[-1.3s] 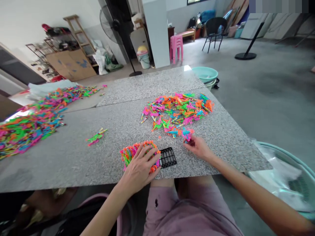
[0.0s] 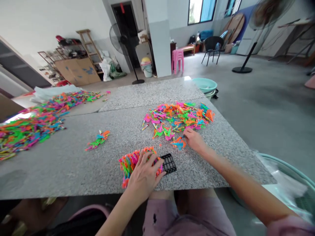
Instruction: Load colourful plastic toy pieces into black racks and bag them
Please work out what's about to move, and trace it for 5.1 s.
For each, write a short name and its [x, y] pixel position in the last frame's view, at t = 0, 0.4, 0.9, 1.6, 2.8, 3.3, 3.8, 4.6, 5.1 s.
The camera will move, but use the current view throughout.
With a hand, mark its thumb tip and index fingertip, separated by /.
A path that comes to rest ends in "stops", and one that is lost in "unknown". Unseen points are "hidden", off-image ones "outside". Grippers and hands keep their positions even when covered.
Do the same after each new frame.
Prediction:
orange and blue toy pieces: [180, 142] [167, 153] hidden hidden hidden hidden hidden hidden hidden
small bunch of multicoloured toy pieces: [98, 140] [98, 140] [98, 140] [98, 140] [98, 140] [98, 140] [127, 132] hidden hidden
green and pink toy pieces: hidden [171, 133] [171, 133] [176, 157] hidden hidden hidden hidden hidden
left hand: [163, 171]/[164, 163] [161, 172]/[164, 164] [160, 169]/[166, 158] [161, 170]/[163, 161] [155, 152]/[153, 136] [92, 133]/[87, 130] [130, 133]/[127, 129] [159, 176]/[162, 158] [187, 159]/[185, 147]
right hand: [186, 138]/[182, 138] [163, 159]/[163, 157] unknown

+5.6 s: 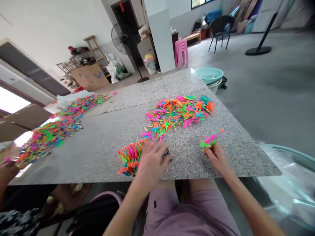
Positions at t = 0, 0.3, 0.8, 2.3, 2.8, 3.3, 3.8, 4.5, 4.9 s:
green and pink toy pieces: [210, 140] [177, 146] [159, 148] hidden hidden hidden hidden hidden hidden
blue and orange toy pieces: hidden hidden hidden hidden hidden hidden [171, 128] [156, 159] hidden
left hand: [173, 157]/[174, 146] [158, 161]/[159, 148] [156, 159]/[162, 149] [152, 161]/[157, 151] [151, 163]/[154, 157] [150, 162]/[154, 156] [152, 163]/[155, 157] [155, 164]/[157, 152] [153, 162]/[154, 155]
right hand: [204, 148]/[204, 148] [178, 150]/[175, 147] [161, 149]/[157, 145] [154, 151]/[151, 150] [156, 151]/[153, 151] [164, 133]/[163, 130] [173, 132]/[176, 133] [160, 165]/[157, 160] [172, 124]/[172, 120]

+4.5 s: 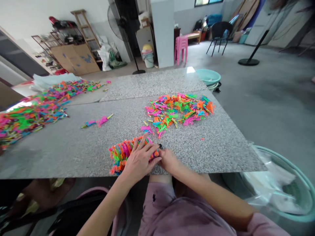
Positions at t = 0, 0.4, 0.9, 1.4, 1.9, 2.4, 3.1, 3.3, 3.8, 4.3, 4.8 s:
green and pink toy pieces: hidden hidden [177, 130] [158, 144] [155, 141] hidden hidden hidden hidden hidden hidden
orange and green toy pieces: hidden hidden hidden hidden hidden [173, 122] [159, 154] [159, 155] hidden hidden hidden
green and orange toy pieces: hidden hidden hidden hidden hidden hidden hidden hidden [168, 128] [183, 131] [157, 142]
right hand: [160, 160]/[157, 155] [173, 120]/[174, 117] [172, 140]/[176, 141] [156, 147]/[154, 145] [158, 143]/[154, 139] [181, 128]/[181, 128] [162, 159]/[160, 157] [162, 159]/[159, 155] [172, 130]/[168, 130] [176, 137]/[177, 134] [158, 146]/[156, 144]

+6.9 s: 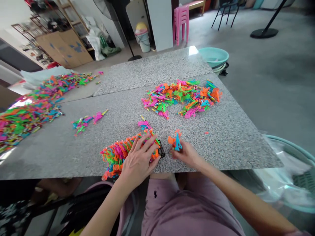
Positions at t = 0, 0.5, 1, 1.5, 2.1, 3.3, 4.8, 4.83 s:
blue and orange toy guns: [176, 142] [169, 149] [170, 147] [164, 151] [158, 156] [160, 154] [162, 153] [163, 154]
left hand: [157, 155]/[160, 148] [157, 155]/[160, 147] [157, 155]/[160, 148] [156, 155]/[160, 147] [163, 165]/[161, 146] [158, 155]/[160, 144] [162, 158]/[161, 149] [162, 158]/[161, 149]
right hand: [173, 150]/[172, 147] [167, 153]/[166, 151] [168, 152]/[167, 151] [166, 154]/[163, 150] [168, 122]/[164, 119] [161, 157]/[163, 158] [165, 159]/[166, 158] [165, 159]/[166, 157]

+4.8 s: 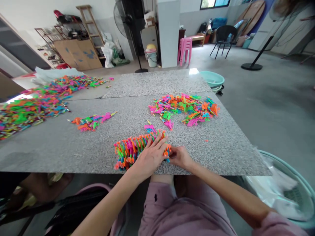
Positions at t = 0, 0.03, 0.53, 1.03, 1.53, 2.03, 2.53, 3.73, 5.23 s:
blue and orange toy guns: [168, 154] [168, 155] [170, 157] [177, 154] [187, 149] [197, 149] [199, 157] [209, 150] [211, 153]
left hand: [168, 158]/[168, 149] [168, 158]/[168, 150] [169, 158]/[168, 150] [169, 157]/[168, 150] [193, 156]/[187, 153] [197, 157]/[191, 145] [199, 164]/[202, 161] [208, 155]/[208, 155] [217, 157]/[212, 157]

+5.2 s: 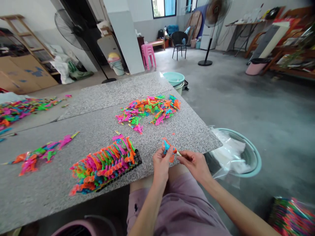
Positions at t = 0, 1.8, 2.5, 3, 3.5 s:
pink and blue toy guns: [118, 138] [118, 138] [118, 138] [120, 143] [147, 136]
left hand: [174, 148]/[173, 150] [133, 161]/[136, 152] [133, 160]/[136, 151] [131, 161]/[135, 151] [134, 161]/[136, 156]

